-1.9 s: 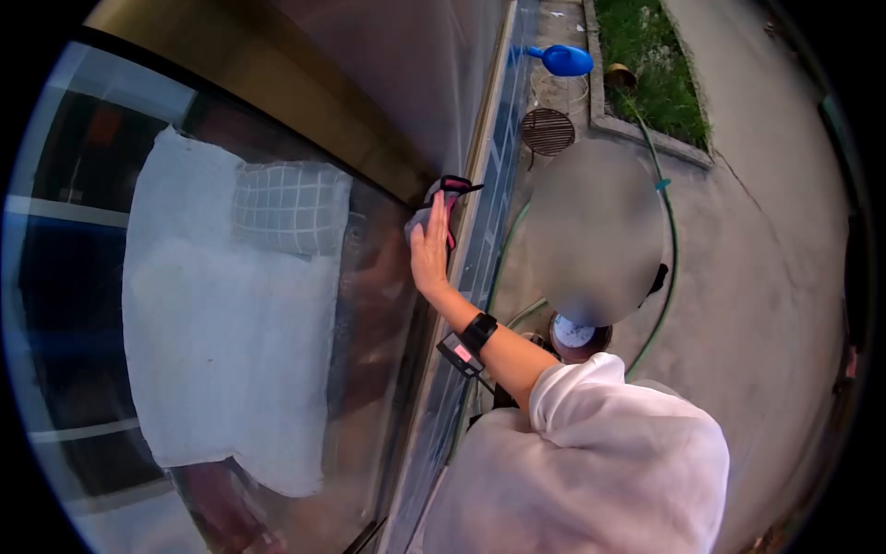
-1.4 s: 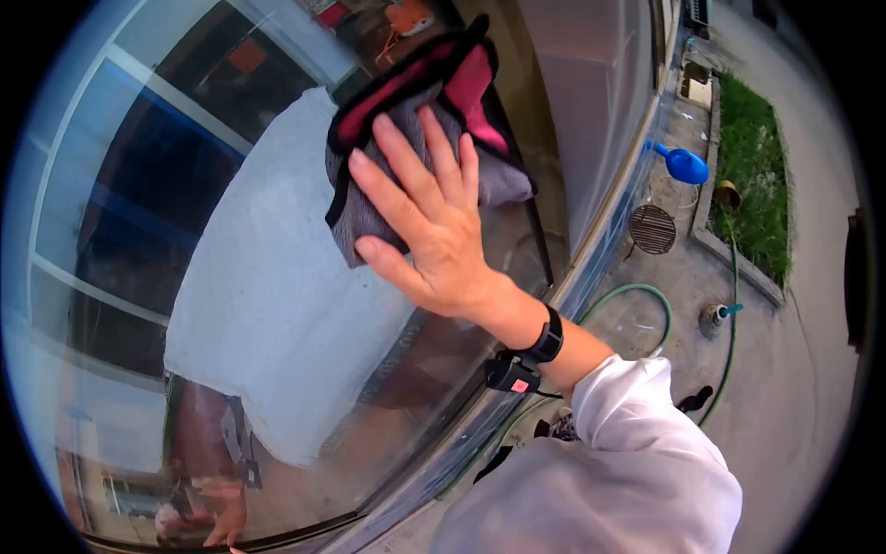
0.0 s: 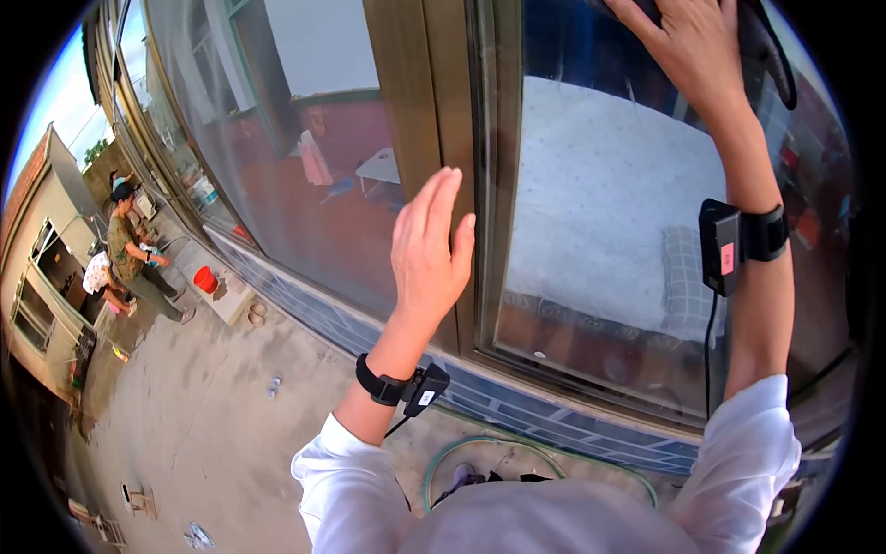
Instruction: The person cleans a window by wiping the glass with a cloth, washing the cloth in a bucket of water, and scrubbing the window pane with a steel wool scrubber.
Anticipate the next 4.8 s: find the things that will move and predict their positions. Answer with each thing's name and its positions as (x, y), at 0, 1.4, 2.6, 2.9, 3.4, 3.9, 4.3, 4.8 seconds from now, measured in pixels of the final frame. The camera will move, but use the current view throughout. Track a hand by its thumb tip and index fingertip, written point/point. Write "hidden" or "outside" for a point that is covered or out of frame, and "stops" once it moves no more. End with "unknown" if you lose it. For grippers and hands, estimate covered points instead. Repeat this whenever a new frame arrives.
gray and pink cleaning cloth: (748, 35) hidden (660, 224) outside (484, 23) (481, 221) outside (454, 194)
right hand: (622, 26)/outside (770, 385)/(789, 379) (741, 426)/(775, 411) (757, 368)/(788, 353) (751, 354)/(783, 339) (756, 345)/(787, 337) (759, 352)/(787, 336) (712, 318)/(754, 306)

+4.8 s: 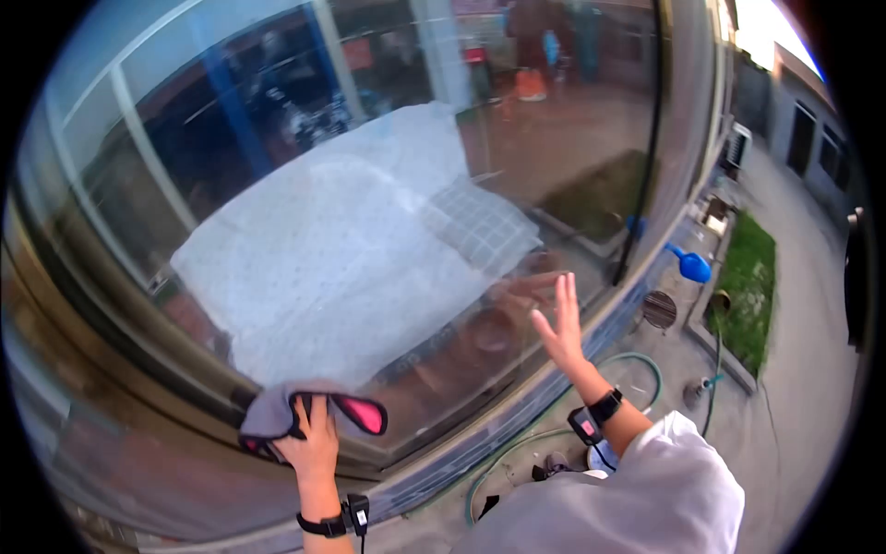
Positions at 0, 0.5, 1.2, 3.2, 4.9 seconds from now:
gray and pink cleaning cloth: (310, 418) (362, 390) (419, 447) hidden hidden
left hand: (321, 415)/(314, 387) (367, 397)/(355, 373) (437, 456)/(433, 437) outside unknown
right hand: (538, 313)/(564, 276) (536, 321)/(556, 282) (536, 390)/(532, 374) unknown

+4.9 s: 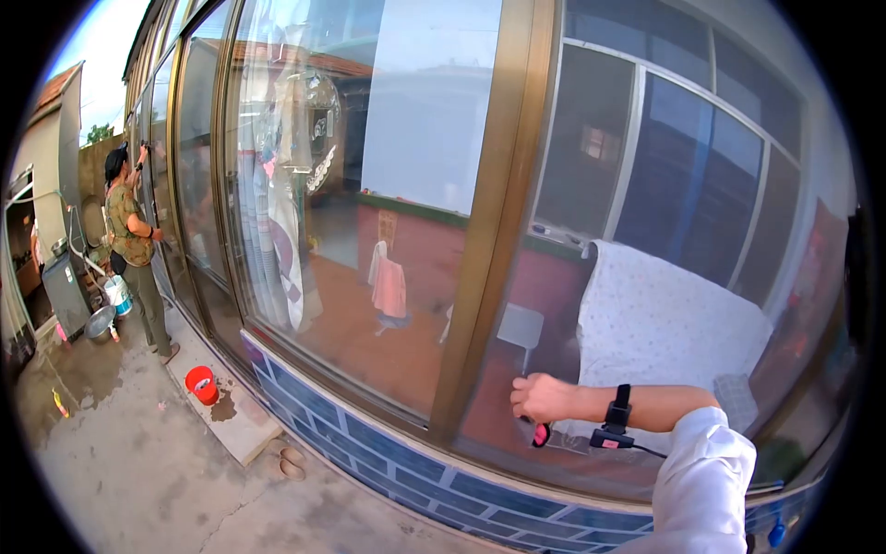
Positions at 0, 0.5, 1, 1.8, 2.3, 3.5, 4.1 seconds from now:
gray and pink cleaning cloth: hidden hidden (513, 62) (426, 446) (446, 348) (433, 460) (648, 507)

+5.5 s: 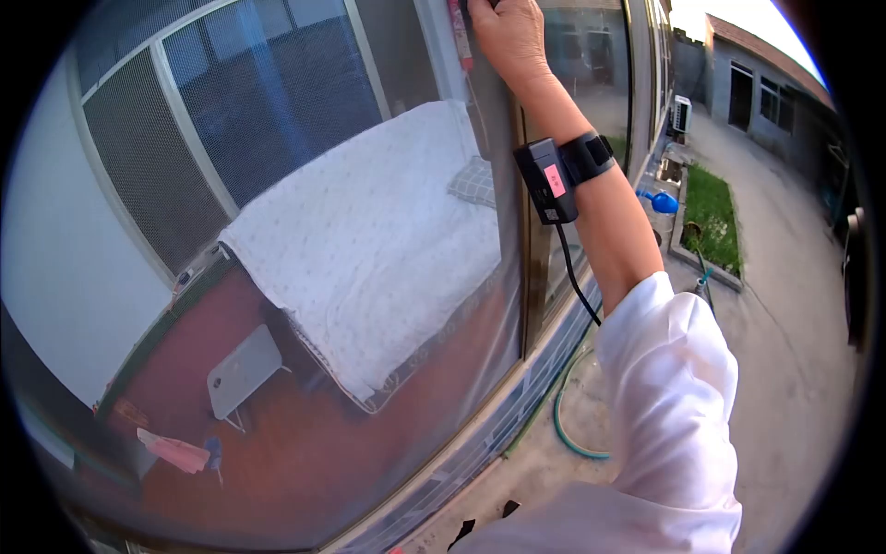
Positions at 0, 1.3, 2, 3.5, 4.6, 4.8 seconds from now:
gray and pink cleaning cloth: (479, 4) (379, 243) (92, 363) (261, 547) (360, 519) (297, 498)
left hand: outside/(401, 550) outside outside outside outside outside
right hand: outside (354, 235)/(327, 197) (76, 304)/(61, 331) (276, 540)/(257, 539) (376, 515)/(370, 514) (312, 501)/(293, 502)

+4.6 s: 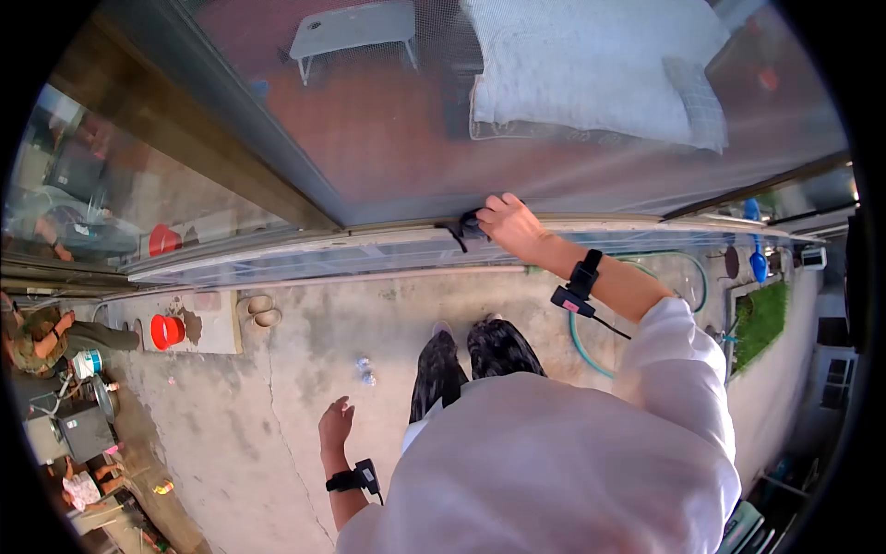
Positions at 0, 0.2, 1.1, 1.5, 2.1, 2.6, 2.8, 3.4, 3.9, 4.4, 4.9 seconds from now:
gray and pink cleaning cloth: (471, 226) (564, 145) (432, 294) (342, 253) (586, 228) (653, 233) (607, 233) (396, 253) (542, 297) (358, 269) (549, 236)
left hand: (350, 409)/(344, 399) (352, 375)/(347, 364) (435, 314)/(419, 290) (347, 381)/(322, 364) (469, 309)/(462, 287) (521, 329)/(517, 311) (489, 337)/(487, 322) (363, 395)/(359, 383) (421, 354)/(420, 341) (393, 379)/(389, 364) (438, 338)/(440, 324)
right hand: (497, 234)/(489, 228) (578, 165)/(558, 147) (456, 280)/(445, 277) (359, 235)/(347, 232) (602, 222)/(596, 217) (644, 234)/(653, 225) (590, 240)/(602, 224) (401, 285)/(390, 262) (537, 296)/(541, 287) (359, 265)/(352, 262) (564, 230)/(560, 229)

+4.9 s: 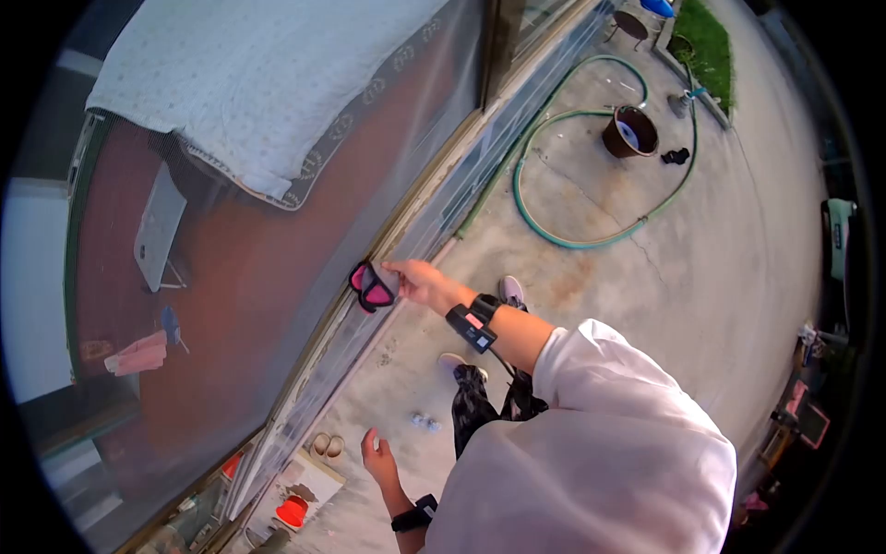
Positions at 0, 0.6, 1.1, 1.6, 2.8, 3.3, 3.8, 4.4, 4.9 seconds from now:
gray and pink cleaning cloth: (374, 285) (486, 149) (519, 120) (543, 73) (600, 8) outside outside (653, 71) (679, 53)
left hand: (383, 440)/(374, 429) (427, 372)/(420, 359) (428, 297)/(423, 280) (502, 123)/(465, 96) (516, 64)/(487, 65) (476, 98)/(446, 110) (469, 106)/(444, 109) (551, 128)/(528, 121) (680, 63)/(664, 49)
right hand: (382, 262)/(379, 265) (481, 151)/(492, 142) (508, 120)/(516, 114) (529, 84)/(535, 69) outside outside outside (656, 65)/(652, 69) (679, 46)/(677, 55)

